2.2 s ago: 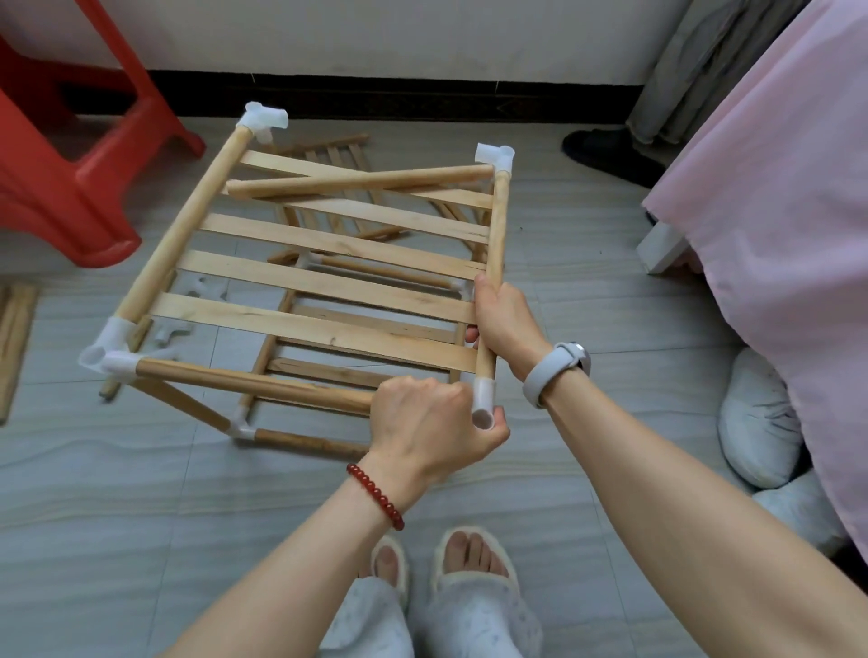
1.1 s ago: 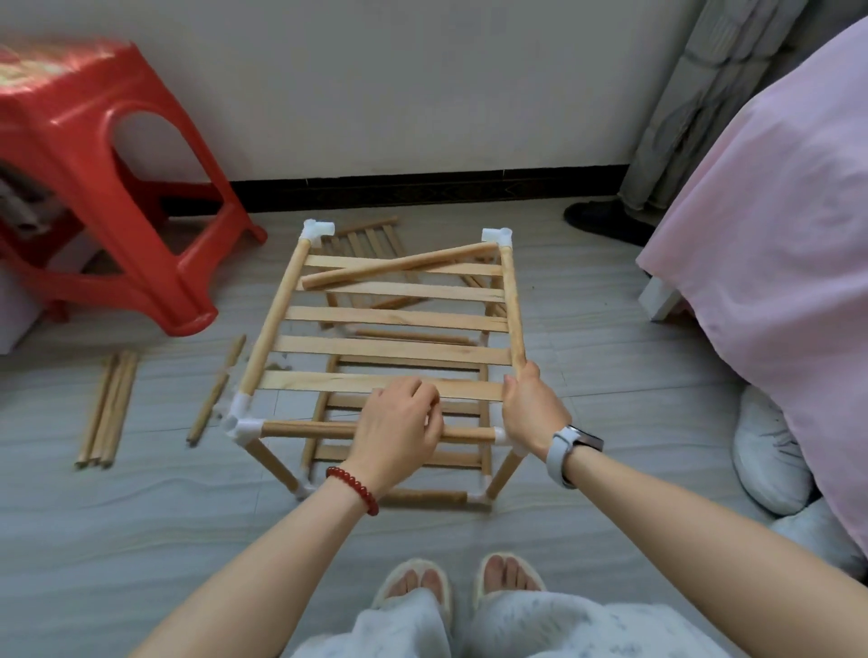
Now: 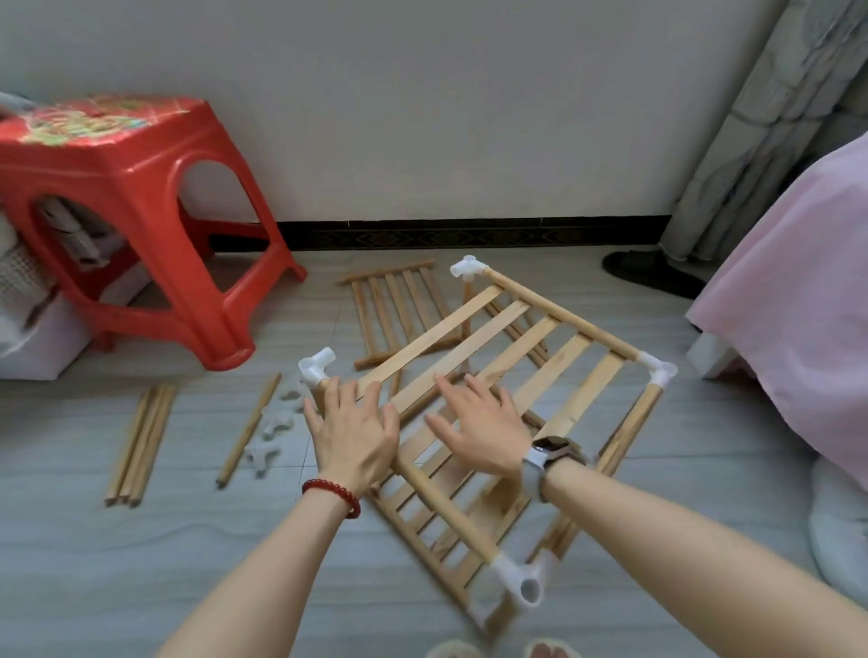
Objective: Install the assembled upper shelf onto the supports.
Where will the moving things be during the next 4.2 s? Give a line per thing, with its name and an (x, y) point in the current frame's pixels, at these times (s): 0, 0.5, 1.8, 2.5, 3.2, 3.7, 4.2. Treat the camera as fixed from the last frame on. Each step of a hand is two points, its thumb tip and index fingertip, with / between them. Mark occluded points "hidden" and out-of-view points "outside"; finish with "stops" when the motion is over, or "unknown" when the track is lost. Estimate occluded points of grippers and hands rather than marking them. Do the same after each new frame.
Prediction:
wooden slatted rack: (488, 414) (559, 421) (570, 413) (619, 417) (580, 426) (509, 414) (515, 419)
long wooden stick: (456, 319) (456, 319) (396, 481) (568, 430) (601, 498) (583, 472) (584, 516)
white plastic corner connector: (316, 365) hidden hidden (643, 559) hidden hidden hidden
left hand: (384, 400)/(380, 387) (495, 504)/(483, 504) (349, 548)/(341, 516) (480, 351)/(508, 326) (449, 523)/(453, 496) (402, 522)/(406, 483) (404, 522)/(406, 486)
right hand: (427, 410)/(439, 369) (604, 504)/(552, 475) (413, 507)/(417, 496) (614, 438)/(606, 425) (660, 493)/(594, 442) (649, 466)/(614, 451) (647, 529)/(623, 508)

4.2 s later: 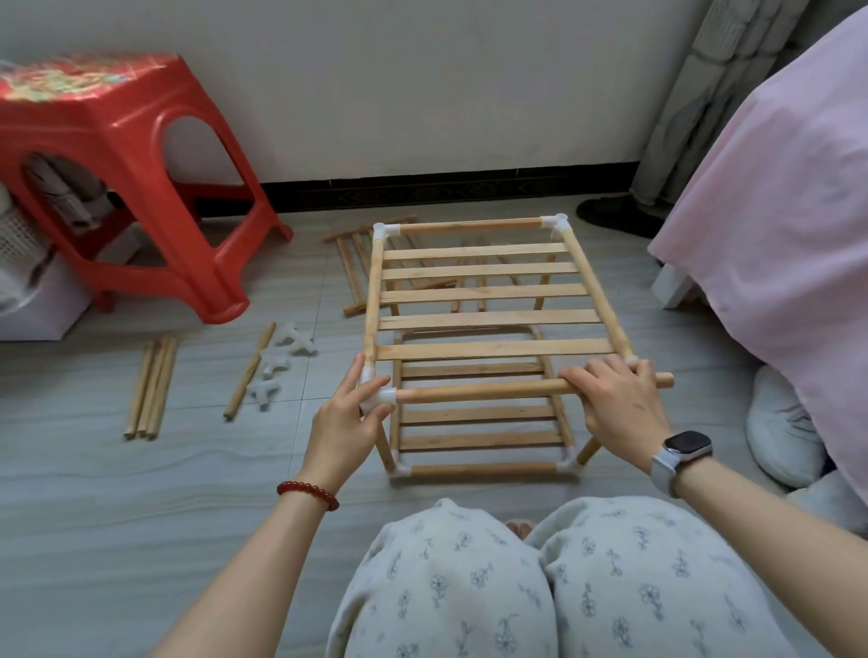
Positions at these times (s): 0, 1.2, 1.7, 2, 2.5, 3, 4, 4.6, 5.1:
wooden slatted rack: (486, 332) (482, 332) (466, 335) (451, 335) (449, 332) (451, 330) (442, 337) stops
long wooden stick: (536, 388) (505, 382) (534, 388) stops
white plastic corner connector: hidden (629, 382) (629, 382) (628, 373) (618, 376) (617, 390) (621, 388) (614, 376) (608, 378)
left hand: (388, 403)/(389, 376) (362, 341)/(368, 346) (545, 338)/(568, 293) (582, 346)/(629, 321) (581, 345)/(610, 332) (597, 349)/(617, 323) (654, 390)/(618, 400) (567, 351)/(613, 311) (561, 341)/(600, 312)
right hand: (588, 396)/(568, 380) (482, 386)/(486, 380) (634, 362)/(614, 379) (602, 370)/(608, 376) (610, 362)/(613, 376) (622, 423)/(609, 396) (611, 416)/(602, 395) (596, 367)/(600, 379) (599, 365)/(606, 382)

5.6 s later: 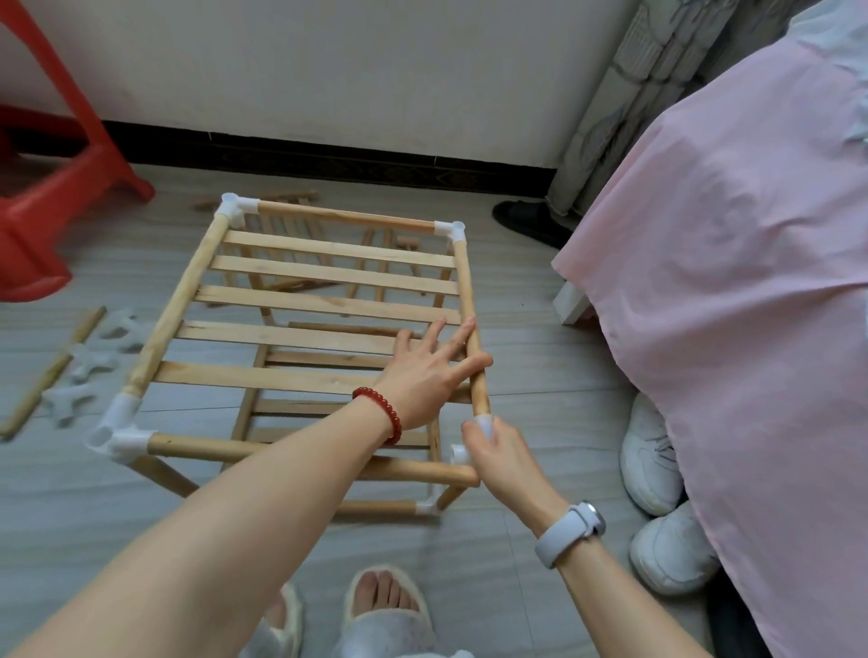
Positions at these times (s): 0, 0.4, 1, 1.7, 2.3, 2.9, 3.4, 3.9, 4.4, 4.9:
wooden slatted rack: (319, 346) (323, 343) (301, 337) (246, 322) (213, 327) (229, 325) (282, 313) (283, 305) (253, 301) (226, 311)
long wooden stick: (366, 468) (366, 468) (261, 438) (176, 373) (115, 370) (120, 384) (161, 373) (159, 371) (148, 365) (161, 372)
white plastic corner connector: (476, 437) (480, 446) (427, 435) (333, 438) (255, 452) (254, 456) (295, 422) (307, 404) (268, 421) (296, 419)
left hand: (436, 376)/(486, 353) (443, 399)/(491, 347) (375, 463)/(373, 452) (259, 416)/(263, 380) (177, 473)/(170, 452) (255, 473)/(260, 430) (311, 438)/(274, 426) (324, 428)/(295, 415) (263, 456)/(276, 396) (266, 432)/(270, 420)
right hand: (465, 415)/(475, 439) (470, 469)/(467, 436) (421, 444)/(416, 423) (301, 464)/(325, 430) (258, 469)/(246, 428) (299, 437)/(288, 373) (283, 467)/(277, 477) (282, 476)/(285, 476) (252, 446)/(273, 399) (285, 425)/(300, 413)

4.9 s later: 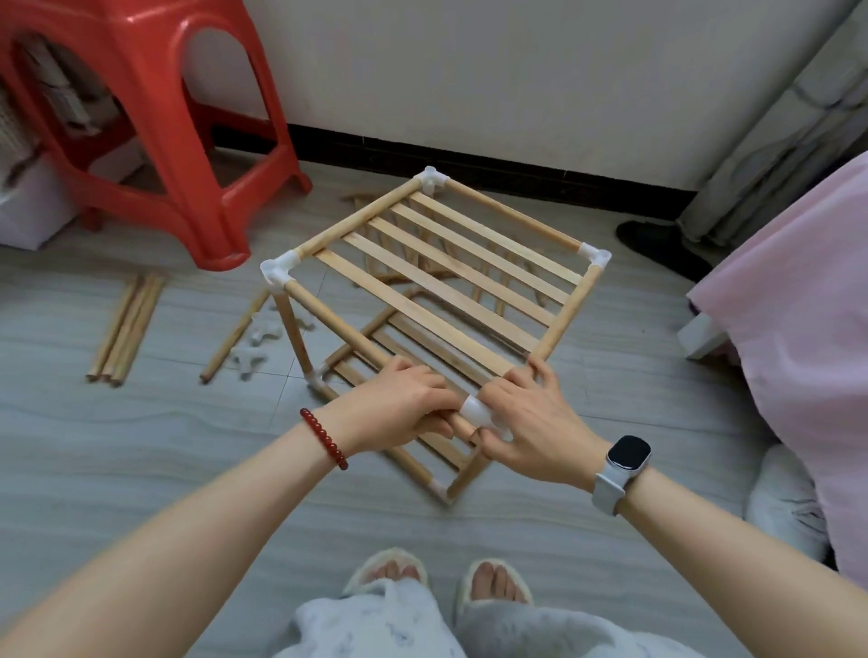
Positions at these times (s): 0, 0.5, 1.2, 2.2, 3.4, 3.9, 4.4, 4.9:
wooden slatted rack: (434, 312) (438, 310) (439, 310) (444, 307) (451, 322) (460, 319) (459, 319) (459, 311)
long wooden stick: (376, 355) (384, 369) (389, 373) (394, 366) (408, 377) stops
white plastic corner connector: (483, 415) (508, 423) (514, 420) (489, 416) (555, 438) (558, 428) (561, 439) (553, 430)
left hand: (458, 422)/(457, 411) (536, 442)/(490, 426) (525, 421)/(493, 427) (516, 430)/(475, 424) (506, 427)/(512, 410) (522, 417)/(535, 397) (520, 429)/(489, 417) (488, 363)/(461, 414)
right hand: (475, 419)/(482, 410) (538, 354)/(525, 382) (537, 359)/(527, 366) (547, 347)/(534, 371) (544, 450)/(545, 430) (544, 444)/(553, 410) (579, 423)/(584, 424) (590, 364)/(564, 349)

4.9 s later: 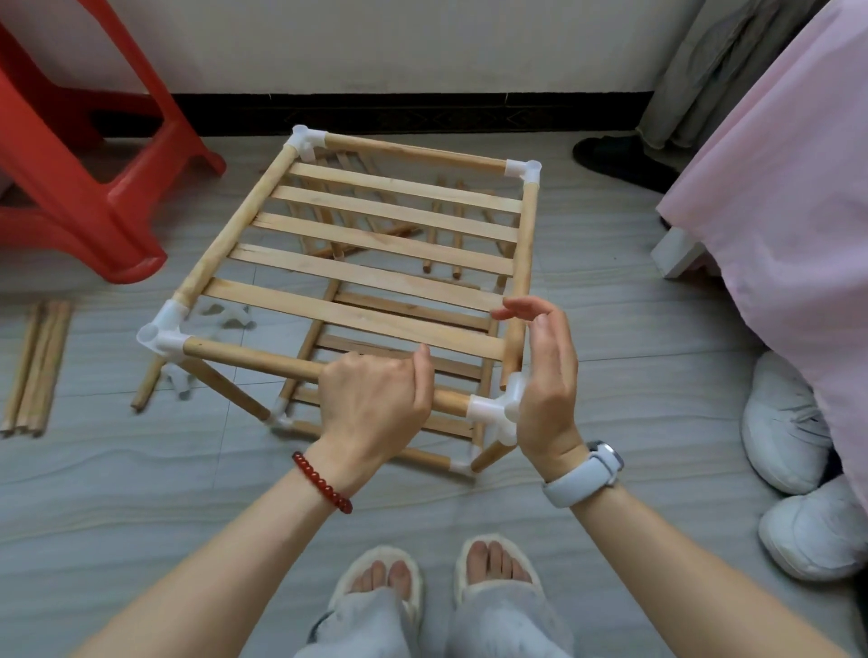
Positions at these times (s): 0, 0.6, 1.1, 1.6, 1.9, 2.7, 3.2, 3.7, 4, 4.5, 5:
wooden slatted rack: (366, 285) (371, 292) (379, 286) (382, 290) (384, 290) (356, 308) (336, 305) stops
long wooden stick: (325, 373) (331, 386) (337, 379) (340, 390) (345, 387) (176, 347) stops
white plastic corner connector: (503, 410) (508, 423) (513, 404) (513, 421) (534, 414) (254, 475) (262, 472) (264, 473) (260, 472) (263, 462) (262, 465)
left hand: (417, 342)/(396, 408) (523, 437)/(482, 410) (526, 427)/(484, 409) (519, 443)/(481, 430) (560, 423)/(498, 428) (252, 478)/(232, 486) (200, 414)/(221, 389) (197, 410)/(217, 384) (196, 406)/(213, 380) (206, 395)/(221, 369) (201, 393)/(222, 377)
right hand: (537, 320)/(503, 308) (546, 390)/(523, 365) (500, 442)/(482, 435) (496, 440)/(489, 436) (522, 447)/(499, 426) (330, 444)/(307, 394) (278, 457)/(285, 439) (274, 469)/(293, 449) (236, 497)/(287, 453) (251, 477)/(285, 442) (315, 434)/(312, 423)

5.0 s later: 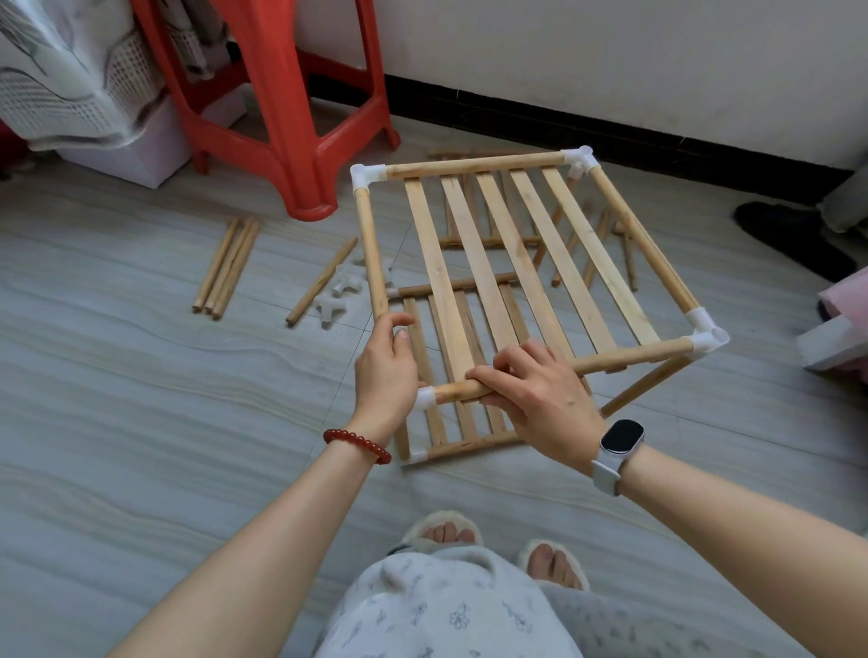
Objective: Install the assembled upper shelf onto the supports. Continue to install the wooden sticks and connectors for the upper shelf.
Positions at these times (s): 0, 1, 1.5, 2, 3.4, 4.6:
long wooden stick: (376, 285) (382, 276) (382, 279) (385, 287) (408, 281) (408, 281)
bunch of three short wooden sticks: (226, 267) (226, 267) (226, 267) (226, 267) (222, 267) (257, 330)
short wooden stick: (323, 281) (323, 281) (323, 281) (323, 281) (309, 276) (306, 335)
left hand: (398, 324)/(413, 317) (432, 334)/(439, 319) (458, 315)/(448, 327) (433, 334)/(411, 295) (144, 311)/(153, 296) (243, 350)/(242, 353)
right hand: (485, 387)/(476, 378) (501, 354)/(490, 339) (509, 328)/(509, 339) (526, 335)/(523, 342) (247, 297)/(255, 302) (294, 345)/(298, 339)

